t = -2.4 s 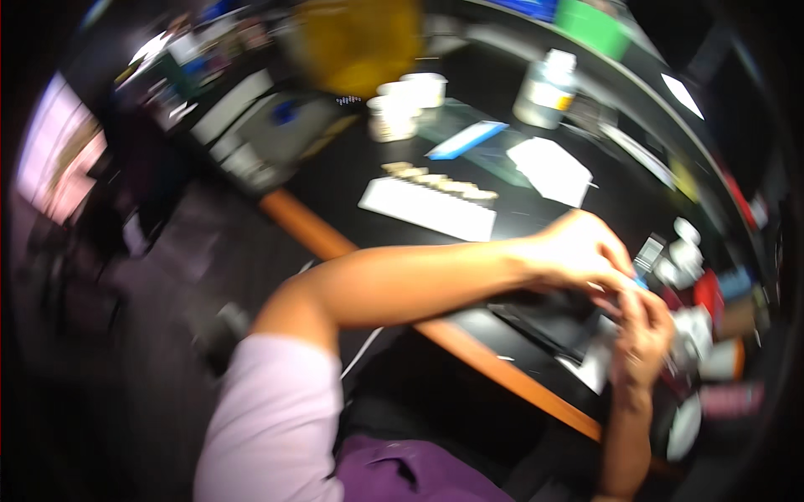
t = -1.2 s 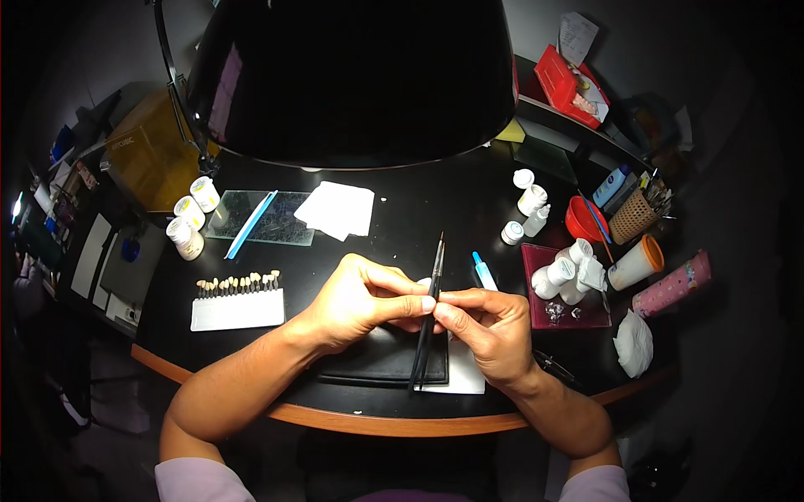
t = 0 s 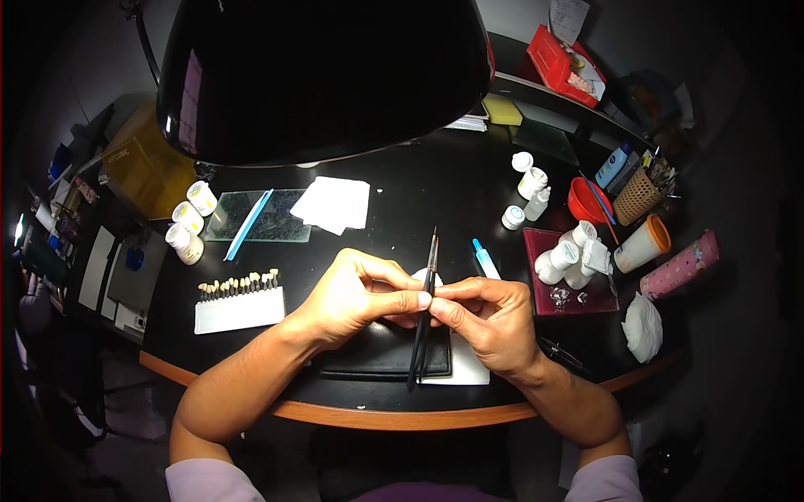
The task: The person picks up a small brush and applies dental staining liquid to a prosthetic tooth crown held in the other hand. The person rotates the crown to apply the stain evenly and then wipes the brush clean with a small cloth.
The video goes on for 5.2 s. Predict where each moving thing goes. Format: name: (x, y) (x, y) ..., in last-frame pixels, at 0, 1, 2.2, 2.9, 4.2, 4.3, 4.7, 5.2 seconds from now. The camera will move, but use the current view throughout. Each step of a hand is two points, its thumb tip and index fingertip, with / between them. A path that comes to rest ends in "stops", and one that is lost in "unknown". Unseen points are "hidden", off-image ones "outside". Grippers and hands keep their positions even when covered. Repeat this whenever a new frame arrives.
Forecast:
thin black-handled brush: (423, 307) (420, 311) (415, 290) (417, 291) (416, 296) (416, 295) (417, 296) (408, 292)
black-handled brush with pointed tip: (427, 312) (425, 312) (422, 292) (422, 294) (420, 297) (420, 296) (421, 297) (414, 287)
left hand: (423, 295)/(426, 288) (425, 291)/(422, 290) (410, 267)/(411, 245) (412, 271)/(410, 253) (416, 277)/(410, 256) (416, 277)/(409, 257) (415, 277)/(412, 257) (406, 261)/(408, 244)
right hand: (435, 303)/(431, 294) (431, 303)/(427, 282) (423, 314)/(426, 311) (422, 317)/(420, 314) (423, 318)/(418, 319) (422, 318)/(418, 320) (423, 318)/(418, 319) (418, 324)/(413, 322)

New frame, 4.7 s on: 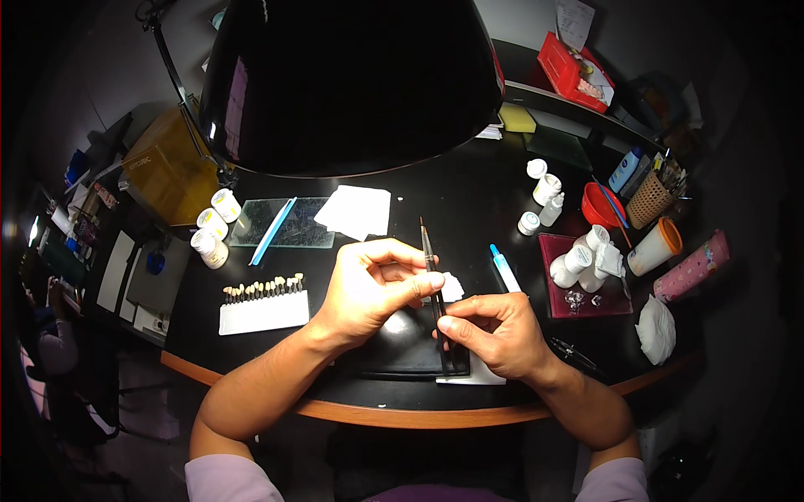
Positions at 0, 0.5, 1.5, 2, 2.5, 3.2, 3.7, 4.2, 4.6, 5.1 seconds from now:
black-handled brush with pointed tip: (440, 300) (433, 290) stops
left hand: (435, 280)/(431, 261) (426, 266)/(427, 249) (430, 269)/(422, 254) (431, 270)/(424, 256) (431, 271)/(423, 257) (431, 271)/(424, 258) (431, 271)/(423, 258) (428, 273)/(422, 257) stops
right hand: (442, 320)/(436, 321) (437, 325)/(432, 324) (434, 330)/(436, 333) stops

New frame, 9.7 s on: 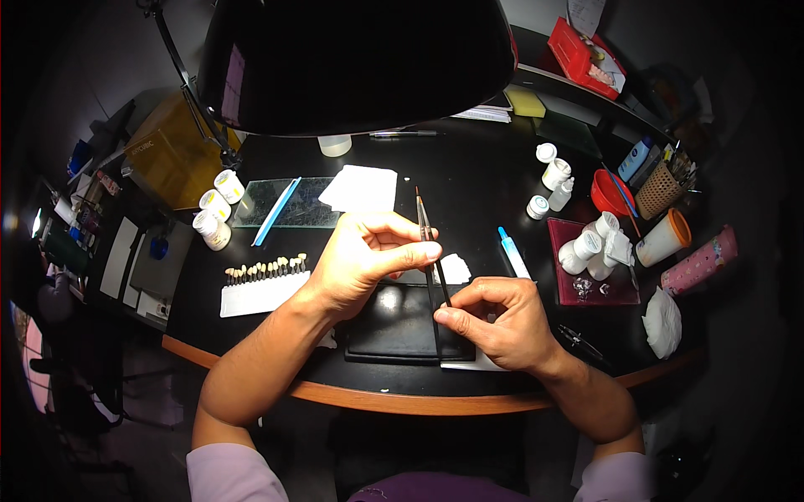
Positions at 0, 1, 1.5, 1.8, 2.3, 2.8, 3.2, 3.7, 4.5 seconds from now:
thin black-handled brush: (428, 275) (429, 276) (428, 276) (428, 275) (430, 275) (430, 272) (415, 258) (414, 254) (411, 250)
left hand: (431, 248)/(429, 233) (432, 250)/(430, 235) (432, 248)/(432, 235) (434, 249)/(432, 235) (432, 251)/(432, 235) (432, 251)/(431, 235) (421, 237)/(418, 224) (420, 236)/(417, 219) (418, 230)/(419, 213)

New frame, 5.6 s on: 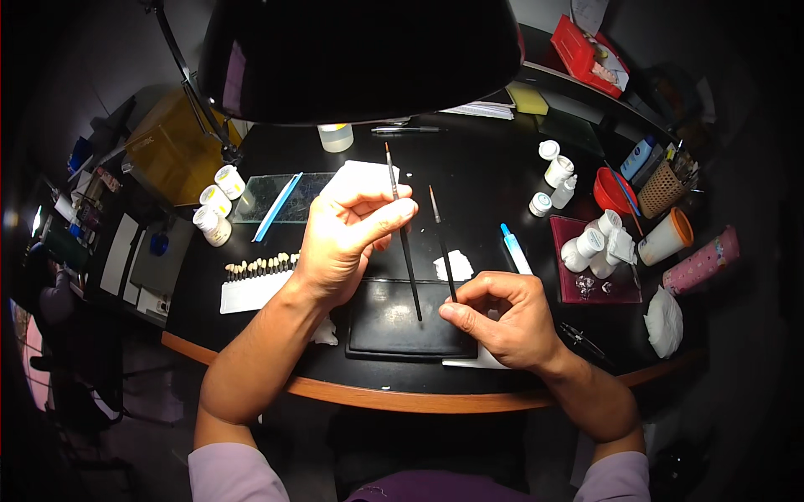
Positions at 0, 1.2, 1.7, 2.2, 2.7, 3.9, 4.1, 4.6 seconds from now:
thin black-handled brush: (404, 232) (419, 261) (417, 262) (418, 264) (420, 260) (435, 270) stops
left hand: (411, 207)/(404, 193) (425, 245)/(420, 226) (426, 248)/(418, 228) (426, 249)/(419, 228) (426, 243)/(423, 226) (433, 252)/(440, 238) stops

